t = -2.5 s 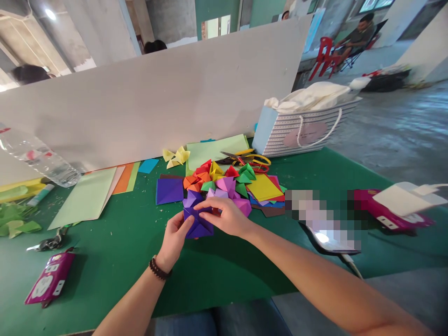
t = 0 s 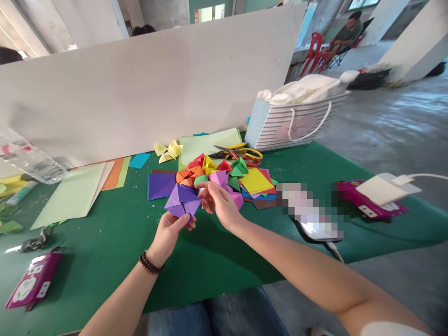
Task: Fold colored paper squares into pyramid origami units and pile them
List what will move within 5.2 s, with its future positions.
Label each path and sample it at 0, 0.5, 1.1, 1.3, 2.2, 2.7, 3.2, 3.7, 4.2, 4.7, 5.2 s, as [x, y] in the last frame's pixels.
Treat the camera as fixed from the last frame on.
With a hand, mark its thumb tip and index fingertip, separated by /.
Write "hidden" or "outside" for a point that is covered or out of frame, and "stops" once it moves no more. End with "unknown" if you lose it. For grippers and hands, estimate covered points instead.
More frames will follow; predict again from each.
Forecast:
dark purple folded origami piece: [183, 202] [183, 199] [179, 197] [176, 195] [165, 200] [177, 204] [161, 194] [149, 191] [184, 200] [189, 213] [186, 212]
left hand: [192, 214]/[192, 217] [189, 212]/[188, 214] [184, 207]/[184, 212] [180, 205]/[182, 210] [173, 212]/[174, 221] [180, 214]/[178, 227] [165, 208]/[167, 217] [160, 203]/[162, 215] [188, 212]/[187, 227] [183, 208]/[185, 213] [181, 207]/[181, 213]
right hand: [208, 184]/[196, 189] [195, 195]/[201, 200] [198, 197]/[201, 196] [200, 197]/[204, 196] [201, 202]/[200, 204] [197, 207]/[196, 209] [205, 194]/[204, 198] [209, 189]/[207, 192] [198, 196]/[195, 188] [194, 204]/[189, 197] [191, 214]/[186, 195]

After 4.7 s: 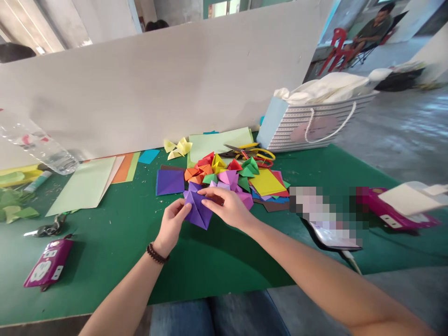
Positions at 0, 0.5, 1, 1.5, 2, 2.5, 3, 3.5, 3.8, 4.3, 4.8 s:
dark purple folded origami piece: [197, 209] [194, 208] [189, 205] [190, 206] [190, 201] [191, 199] [191, 203] [193, 208] [193, 207] [198, 208] [198, 207]
left hand: [192, 204]/[193, 209] [190, 203]/[189, 209] [185, 201]/[185, 204] [186, 201]/[186, 200] [183, 200]/[180, 195] [182, 201]/[182, 199] [189, 204]/[185, 202] [195, 207]/[194, 202] [192, 203]/[194, 200] [202, 224]/[205, 205] [203, 213]/[205, 205]
right hand: [204, 200]/[198, 194] [199, 211]/[195, 191] [200, 211]/[197, 186] [202, 209]/[197, 187] [203, 203]/[198, 189] [205, 200]/[201, 188] [204, 203]/[200, 189] [203, 200]/[198, 193] [197, 213]/[194, 190] [207, 202]/[196, 193] [209, 201]/[195, 189]

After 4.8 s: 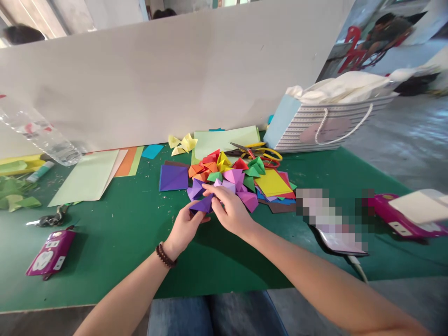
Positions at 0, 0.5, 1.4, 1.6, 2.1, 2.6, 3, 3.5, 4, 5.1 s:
left hand: [207, 210]/[210, 203] [202, 202]/[207, 200] [197, 201]/[202, 200] [196, 201]/[200, 204] [194, 198]/[199, 200] [201, 211]/[203, 194] [199, 212]/[201, 193] [204, 216]/[209, 199] [201, 204]/[205, 210] [199, 206]/[198, 196]
right hand: [214, 199]/[201, 186] [210, 198]/[205, 190] [214, 198]/[206, 188] [216, 198]/[205, 189] [216, 203]/[199, 196] [214, 208]/[195, 207] [209, 208]/[194, 205] [207, 206]/[206, 206] [209, 197]/[207, 193] [207, 209]/[200, 195]

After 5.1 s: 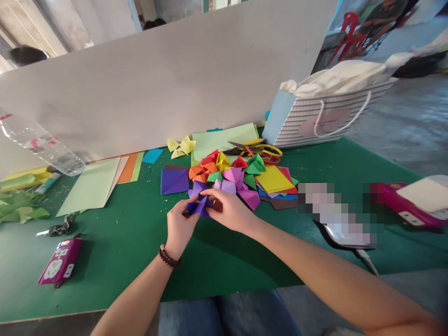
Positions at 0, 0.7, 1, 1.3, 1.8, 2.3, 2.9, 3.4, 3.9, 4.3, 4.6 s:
dark purple folded origami piece: [199, 207] [203, 213] [206, 210] [207, 214] [203, 213] [203, 214] [202, 212] [207, 216] [206, 220] [206, 205] [203, 209]
left hand: [199, 207]/[199, 197] [203, 210]/[203, 209] [204, 206]/[208, 208] [203, 206]/[208, 203] [196, 203]/[205, 200] [200, 210]/[202, 194] [199, 213]/[204, 209] [204, 211]/[208, 210] [204, 211]/[209, 213] [190, 198]/[191, 193] [179, 194]/[179, 186]
right hand: [208, 209]/[200, 196] [206, 206]/[201, 202] [207, 204]/[202, 203] [208, 203]/[204, 203] [211, 205]/[200, 207] [206, 208]/[205, 207] [207, 209]/[210, 210] [207, 206]/[211, 209] [207, 208]/[207, 209] [214, 197]/[216, 200] [211, 201]/[211, 203]

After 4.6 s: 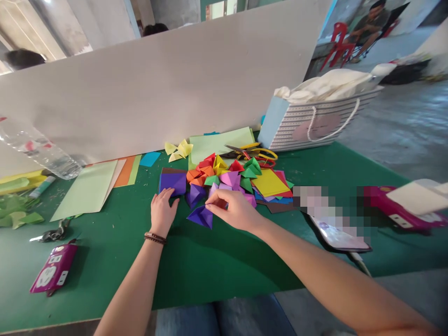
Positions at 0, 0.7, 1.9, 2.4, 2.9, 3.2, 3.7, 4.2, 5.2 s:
dark purple folded origami piece: [200, 217] [200, 217] [204, 222] [204, 221] [203, 211] [201, 212] [200, 216] [205, 225] [203, 227]
left hand: [177, 199]/[177, 191] [172, 194]/[169, 187] [204, 213]/[205, 215] [202, 209]/[203, 210] [197, 207]/[201, 203] [199, 216]/[203, 205] [198, 214]/[201, 207] [201, 212]/[205, 214] [202, 216]/[203, 217]
right hand: [208, 206]/[209, 208] [208, 202]/[209, 203] [208, 211]/[210, 213] [207, 209]/[209, 213] [206, 210]/[204, 206] [207, 211]/[203, 207] [207, 209]/[211, 215] [206, 216]/[211, 222] [207, 218]/[209, 222]

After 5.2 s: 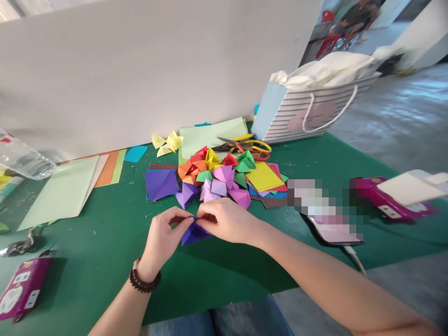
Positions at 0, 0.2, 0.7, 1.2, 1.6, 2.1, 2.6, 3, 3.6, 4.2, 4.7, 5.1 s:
dark purple folded origami piece: [195, 231] [193, 233] [190, 231] [190, 229] [195, 231] [196, 233] [191, 229] [193, 220] [196, 220] [202, 231] [201, 230] [191, 241]
left hand: [193, 219]/[194, 220] [192, 218]/[193, 219] [190, 224]/[190, 221] [187, 224]/[190, 222] [194, 222]/[193, 221] [193, 219]/[194, 223] [189, 222]/[191, 221] [186, 219]/[186, 226] [189, 227]/[196, 234] [194, 238]/[199, 244] [192, 233]/[195, 239] [194, 233]/[191, 237]
right hand: [199, 221]/[201, 225] [197, 222]/[201, 227] [194, 222]/[193, 224] [198, 220]/[197, 224] [199, 218]/[199, 223] [200, 220]/[202, 225] [195, 218]/[194, 219] [200, 214]/[199, 216] [204, 219]/[206, 227] [199, 228]/[193, 224] stops

